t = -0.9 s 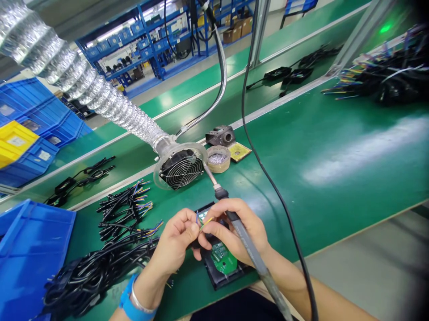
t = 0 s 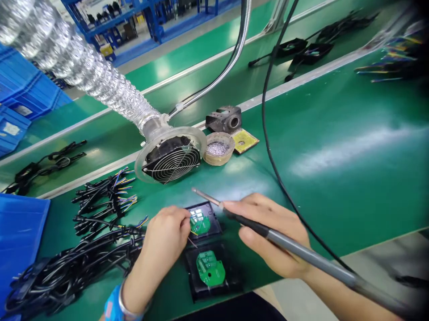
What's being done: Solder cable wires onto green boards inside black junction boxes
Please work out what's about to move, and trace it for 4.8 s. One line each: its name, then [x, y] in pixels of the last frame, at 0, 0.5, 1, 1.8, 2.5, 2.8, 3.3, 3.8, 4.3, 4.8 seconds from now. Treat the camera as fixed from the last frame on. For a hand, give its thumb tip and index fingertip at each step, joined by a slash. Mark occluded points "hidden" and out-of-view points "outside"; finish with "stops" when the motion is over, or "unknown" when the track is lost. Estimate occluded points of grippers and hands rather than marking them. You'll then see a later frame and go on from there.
soldering iron: [282, 240] [262, 226] [253, 224] [250, 246] [261, 245] [262, 241] [261, 242] [259, 243] [256, 260] [244, 252]
short black cable with colored wires: [189, 231] [189, 223] [189, 224] [191, 223] [186, 222] [186, 219] [192, 222] [193, 218] [193, 218] [188, 221]
left hand: [184, 217]/[191, 220] [184, 214]/[188, 212] [184, 213]/[188, 213] [184, 212]/[188, 213] [186, 219]/[189, 219] [186, 215]/[193, 217] [186, 213]/[194, 214] [188, 213]/[195, 213] [188, 213]/[195, 214] [187, 223]/[193, 216]
right hand: [241, 226]/[225, 206] [231, 220]/[217, 213] [229, 221]/[214, 214] [229, 233]/[211, 225] [237, 233]/[222, 220] [237, 231]/[224, 218] [236, 235]/[222, 223] [237, 235]/[221, 224] [236, 246]/[221, 236] [220, 224]/[213, 217]

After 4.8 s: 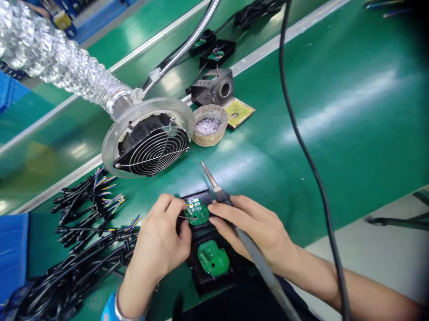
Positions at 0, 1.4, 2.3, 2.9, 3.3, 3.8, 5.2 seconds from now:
soldering iron: [249, 246] [314, 237] [302, 258] [282, 288] [316, 286] [296, 285] [236, 254]
black junction box with green board: [198, 210] [209, 212] [209, 212] [209, 212] [209, 212] [209, 212] [196, 214]
short black cable with colored wires: [182, 217] [185, 211] hidden hidden hidden hidden [171, 210]
left hand: [182, 219]/[187, 210] [189, 215]/[200, 209] [201, 221]/[204, 209] [201, 224]/[203, 210] [200, 223]/[204, 211] [200, 223]/[202, 211] [169, 232]/[172, 209]
right hand: [218, 216]/[210, 210] [262, 221]/[246, 204] [261, 238]/[244, 231] [251, 254]/[238, 252] [270, 252]/[258, 249] [253, 251]/[237, 247] [211, 237]/[197, 223]

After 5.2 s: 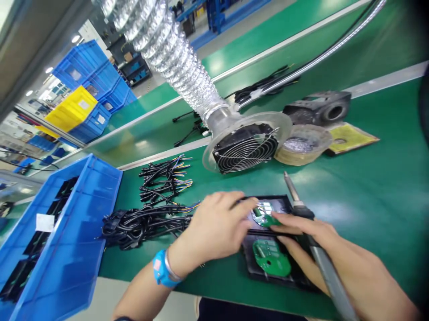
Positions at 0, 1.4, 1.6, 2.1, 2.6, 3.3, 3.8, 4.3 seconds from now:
soldering iron: [320, 259] outside outside outside outside outside [407, 319] outside
black junction box with green board: [267, 214] [269, 206] stops
black junction box with green board: [273, 259] [273, 259] [273, 259] [273, 259] [273, 259] [273, 259] [290, 253] [287, 251]
short black cable with colored wires: [239, 202] [221, 206] stops
short black cable with colored wires: hidden [284, 239] [276, 235] [263, 251] [264, 250] [266, 250] [271, 251] [272, 251]
left hand: [240, 214]/[246, 198] [294, 226]/[275, 233] [281, 221]/[272, 229] [258, 236]/[267, 238] [258, 237]/[264, 235] [257, 237]/[264, 234] [265, 241]/[269, 239] [269, 245]/[270, 253]
right hand: [287, 235]/[275, 217] [325, 254]/[358, 250] [324, 281]/[351, 288] [400, 295]/[371, 262] [368, 285]/[341, 264] [383, 293]/[349, 273] [336, 262]/[323, 242] [338, 259]/[324, 241]

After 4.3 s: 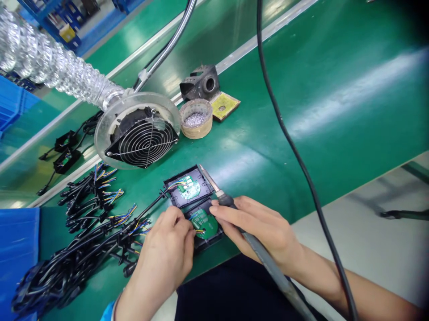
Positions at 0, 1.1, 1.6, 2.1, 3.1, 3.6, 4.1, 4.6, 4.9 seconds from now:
soldering iron: [258, 249] [284, 250] [284, 252] [284, 265] [265, 251] [266, 253] [306, 248] [283, 244] [282, 248]
short black cable with colored wires: [193, 231] [195, 226] [196, 224] [194, 222] [192, 219] [142, 259] [143, 262] [143, 258] [143, 258]
left hand: [189, 228]/[193, 233] [188, 222]/[196, 220] [186, 221]/[195, 219] [187, 222]/[195, 219] [182, 227]/[192, 228] [195, 220]/[198, 226] [192, 222]/[197, 230] stops
right hand: [227, 216]/[210, 211] [248, 239]/[228, 231] [248, 238]/[227, 232] [248, 245]/[227, 242] [230, 218]/[217, 212] [228, 220]/[216, 212] [257, 237]/[236, 223] [246, 235]/[229, 230] [247, 239]/[229, 234]

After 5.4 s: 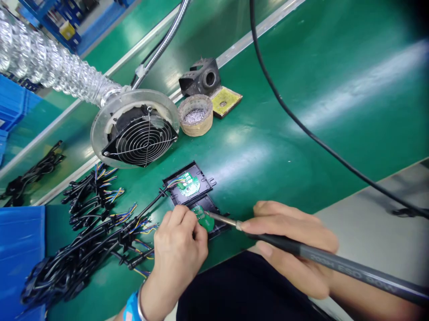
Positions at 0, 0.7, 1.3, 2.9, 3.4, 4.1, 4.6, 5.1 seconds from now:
soldering iron: [308, 252] [288, 263] [308, 254] [209, 228] [212, 232] [217, 237] [228, 231] [208, 241]
short black cable with colored wires: [142, 259] [142, 258] [141, 260] [176, 254] stops
long black power cord: hidden hidden hidden hidden hidden [124, 245] [147, 254] [150, 278]
left hand: [191, 220]/[195, 229] [191, 221]/[196, 230] [193, 224]/[198, 227] [115, 255]/[119, 234] [35, 265]/[30, 247] [113, 244]/[119, 238] [158, 228]/[164, 228] [163, 226]/[167, 219]
right hand: [264, 240]/[245, 232] [250, 246]/[229, 243] [258, 232]/[243, 219] [192, 223]/[182, 223] unknown

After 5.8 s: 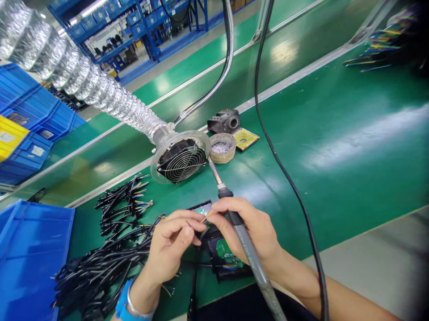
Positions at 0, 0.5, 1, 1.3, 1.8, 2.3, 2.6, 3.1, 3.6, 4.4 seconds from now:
soldering iron: [245, 242] [248, 238] [242, 253] [237, 245] [272, 217] [258, 207] [256, 206] [263, 203] [263, 202] [248, 232]
black junction box with green board: [201, 212] [201, 212] [201, 212] [201, 212] [201, 212] [201, 212] [201, 212] [201, 212] [201, 212] [212, 223]
long black power cord: [196, 267] [196, 270] [197, 272] [197, 270] [197, 267] [198, 262] stops
left hand: [194, 227]/[206, 229] [202, 223]/[199, 224] [204, 231]/[199, 228] [197, 219]/[199, 228] [200, 212]/[199, 221] [199, 212]/[200, 221] [199, 212]/[199, 219] [198, 213]/[198, 222] [197, 213]/[196, 223] [204, 219]/[210, 226]
right hand: [214, 214]/[212, 212] [203, 231]/[213, 212] [215, 228]/[207, 226] [212, 216]/[206, 214] [243, 211]/[228, 200] [235, 211]/[220, 206] [236, 210]/[219, 206] [243, 206]/[228, 202] [241, 200]/[229, 185] [223, 216]/[217, 217]

